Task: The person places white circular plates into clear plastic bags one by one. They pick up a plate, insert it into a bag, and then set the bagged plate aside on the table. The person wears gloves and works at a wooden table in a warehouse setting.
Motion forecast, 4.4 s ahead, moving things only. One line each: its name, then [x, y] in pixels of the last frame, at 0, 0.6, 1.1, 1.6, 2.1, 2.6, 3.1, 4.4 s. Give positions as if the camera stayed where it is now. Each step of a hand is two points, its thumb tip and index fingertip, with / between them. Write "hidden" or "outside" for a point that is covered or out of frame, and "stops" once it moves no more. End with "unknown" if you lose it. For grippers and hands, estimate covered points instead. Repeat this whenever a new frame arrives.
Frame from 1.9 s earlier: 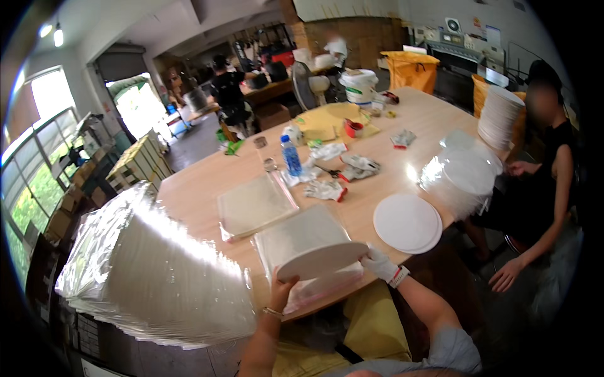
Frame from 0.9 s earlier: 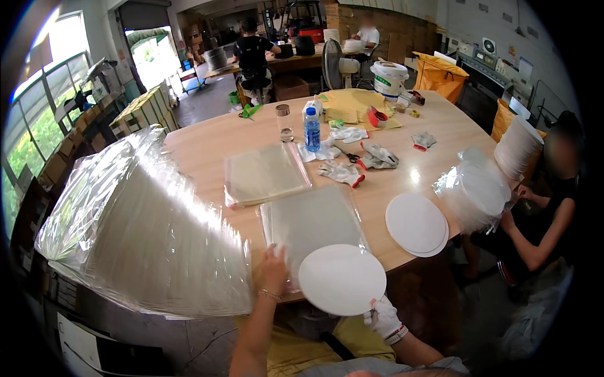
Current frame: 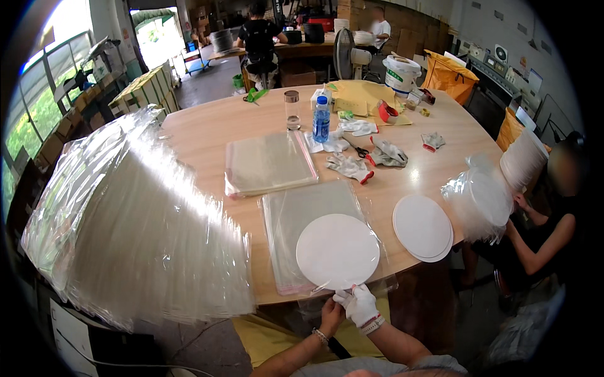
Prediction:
white round plate: [338, 252] [335, 243] [333, 243] [333, 248] [330, 245] [332, 258] [334, 257] [287, 210]
clear plastic bag: [340, 257] [337, 252] [335, 254] [338, 257] [339, 252] [337, 252] [337, 253] [288, 213]
left hand: [340, 300]/[342, 296] [307, 306]/[317, 307] [294, 310]/[306, 311] [291, 311]/[305, 312] [291, 310]/[293, 299] [290, 291]/[289, 296] [283, 289]/[279, 294] [249, 338]/[231, 324]
right hand: [355, 285]/[352, 282] [379, 283]/[375, 284] [306, 317]/[309, 314] [434, 323]/[436, 317] [385, 280]/[385, 278] [385, 265]/[391, 268] [387, 262]/[395, 266] [355, 256]/[347, 234]

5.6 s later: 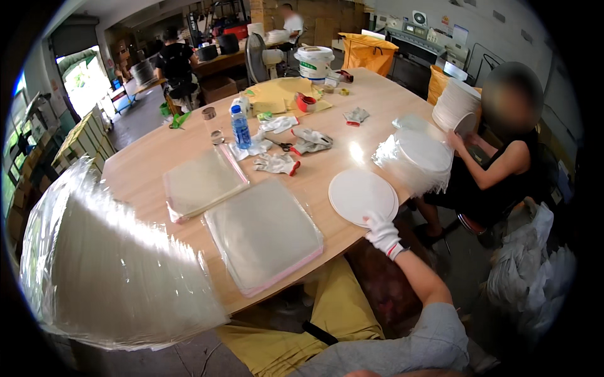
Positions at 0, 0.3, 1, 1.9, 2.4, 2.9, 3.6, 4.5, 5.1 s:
white round plate: [361, 196] [373, 198] [347, 236] [338, 222] [313, 288] [310, 259] [281, 246] [276, 243] [275, 247]
clear plastic bag: [262, 235] [262, 235] [262, 235] [262, 235] [266, 227] [283, 245] [287, 252] [280, 251] [276, 256]
right hand: [362, 232]/[361, 222] [384, 225]/[381, 216] [380, 244]/[383, 230] [375, 233]/[369, 227] [352, 289]/[347, 284] [343, 276]/[343, 274] [309, 276]/[304, 275] [329, 253]/[328, 252] [322, 297]/[321, 295]

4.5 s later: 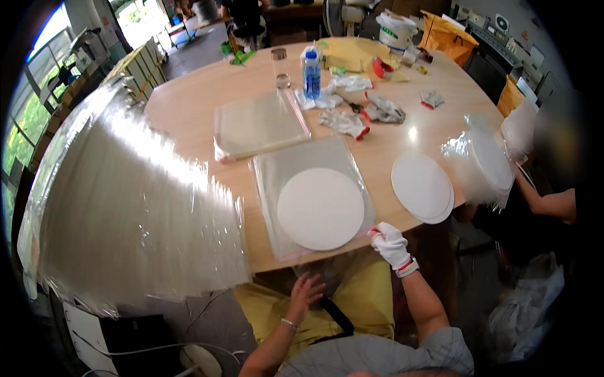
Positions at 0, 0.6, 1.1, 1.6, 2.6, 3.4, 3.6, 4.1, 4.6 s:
white round plate: [321, 209] [315, 212] [309, 214] [314, 217] [318, 229] [321, 229] [319, 226] [315, 241] [317, 240]
clear plastic bag: [321, 219] [315, 223] [310, 226] [315, 226] [317, 223] [319, 223] [317, 221] [313, 236] [316, 239]
left hand: [305, 278]/[316, 276] [294, 288]/[307, 285] [281, 290]/[297, 291] [289, 284]/[292, 276] [282, 260]/[281, 261] [306, 261]/[294, 248] [319, 269]/[308, 249] [300, 279]/[300, 272] [316, 295]/[317, 290]
right hand: [372, 236]/[371, 234] [350, 281]/[350, 278] [403, 260]/[408, 242] [377, 249]/[378, 247] [378, 230]/[384, 233] [373, 230]/[378, 221] [358, 253]/[357, 233] [357, 259]/[359, 248] [358, 257]/[360, 249]

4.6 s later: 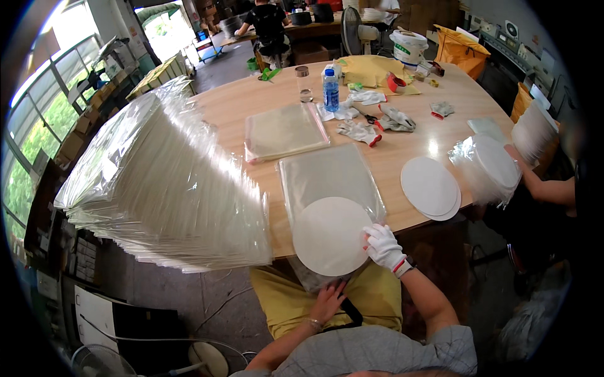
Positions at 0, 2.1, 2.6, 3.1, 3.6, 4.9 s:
white round plate: [333, 237] hidden hidden [111, 137] stops
white round plate: [429, 188] [433, 192] [416, 168] [343, 197] [379, 189] [366, 214]
clear plastic bag: [332, 235] hidden hidden [111, 142] stops
clear plastic bag: hidden [339, 189] [339, 189] [339, 189] [339, 189] [354, 209]
right hand: [368, 248]/[370, 242] [457, 213]/[454, 212] [444, 192]/[445, 187] [378, 203]/[382, 191] [416, 209]/[413, 203] [383, 244]/[383, 241]

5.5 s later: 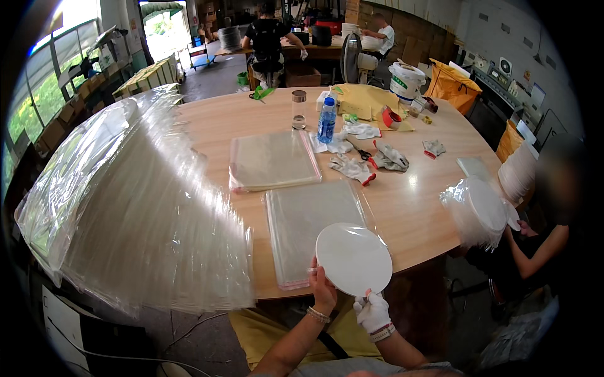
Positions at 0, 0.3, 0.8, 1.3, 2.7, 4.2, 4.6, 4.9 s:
white round plate: [354, 259] [356, 258] [347, 249] [343, 239] [338, 243] [332, 254] [330, 252] [340, 252]
clear plastic bag: [347, 256] [352, 256] [349, 255] [348, 247] [341, 252] [335, 249] [334, 248] [342, 250]
left hand: [317, 267]/[322, 256] [333, 265]/[335, 258] [343, 299]/[346, 295] [334, 301]/[333, 293] [291, 303]/[305, 306] [293, 277]/[289, 283] [288, 279]/[283, 280] [344, 289]/[341, 267]
right hand: [369, 292]/[371, 287] [371, 290]/[372, 287] [360, 288]/[356, 286] [358, 281]/[348, 275] [439, 331]/[438, 330] [385, 265]/[388, 268] stops

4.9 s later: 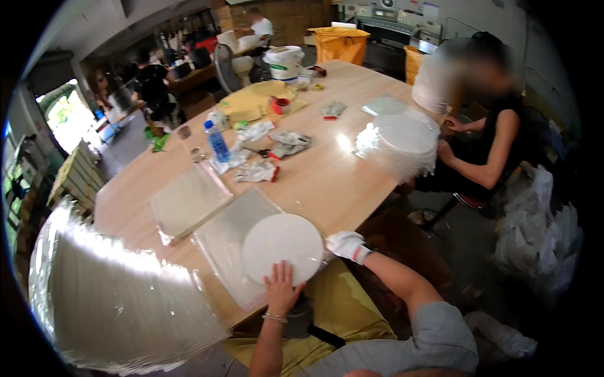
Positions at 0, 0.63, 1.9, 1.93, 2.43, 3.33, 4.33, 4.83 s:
white round plate: [283, 252] [293, 258] [59, 261] [57, 266] [50, 271] hidden hidden hidden
clear plastic bag: [281, 250] [293, 258] [59, 261] [57, 266] [50, 271] hidden hidden hidden
left hand: [302, 282]/[287, 266] [285, 292]/[283, 288] unknown
right hand: [328, 244]/[332, 245] [340, 259]/[345, 240] [48, 263]/[56, 273] [50, 265]/[57, 277] [207, 294]/[207, 297] [208, 328]/[211, 320] [211, 319]/[206, 317] [203, 310]/[200, 308]

